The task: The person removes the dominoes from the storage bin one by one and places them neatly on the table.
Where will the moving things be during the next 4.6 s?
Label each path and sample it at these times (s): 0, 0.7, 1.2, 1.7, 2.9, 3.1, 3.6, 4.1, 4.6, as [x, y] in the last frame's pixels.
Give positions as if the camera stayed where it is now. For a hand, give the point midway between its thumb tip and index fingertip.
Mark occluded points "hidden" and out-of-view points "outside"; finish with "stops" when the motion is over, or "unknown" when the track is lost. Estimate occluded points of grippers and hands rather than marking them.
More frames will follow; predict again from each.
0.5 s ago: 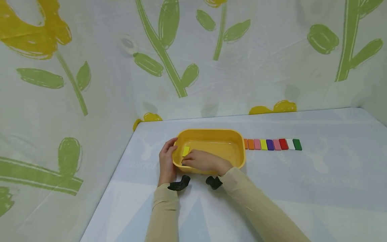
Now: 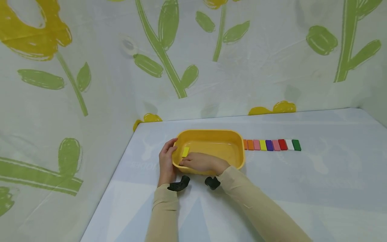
blue domino: [183, 164] [180, 163] [180, 164] hidden [253, 134] [265, 129] [290, 128] [305, 137] [306, 143]
right hand: [179, 166] [177, 165] [178, 165] [186, 165] [248, 130] [261, 127] [289, 123] [305, 133] [305, 139]

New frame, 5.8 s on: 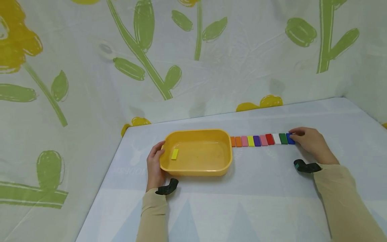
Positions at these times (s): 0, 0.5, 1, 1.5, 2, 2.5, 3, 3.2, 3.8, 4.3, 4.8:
yellow domino: [175, 154] [175, 154] [175, 154] [175, 154] [175, 154] [175, 154] [174, 152] [174, 151] [174, 148] [199, 136] [246, 131]
right hand: [290, 134] [290, 125] [258, 122] [217, 131] [191, 141] [176, 151] [171, 158] [173, 157] [175, 151] [197, 139] [245, 133]

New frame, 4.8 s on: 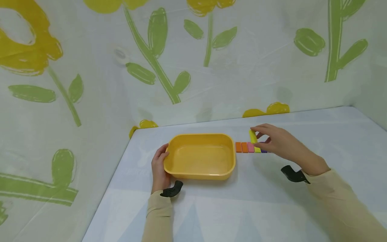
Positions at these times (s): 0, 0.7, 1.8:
yellow domino: [253, 136] [302, 140] [305, 146]
right hand: [252, 139] [300, 142] [303, 149]

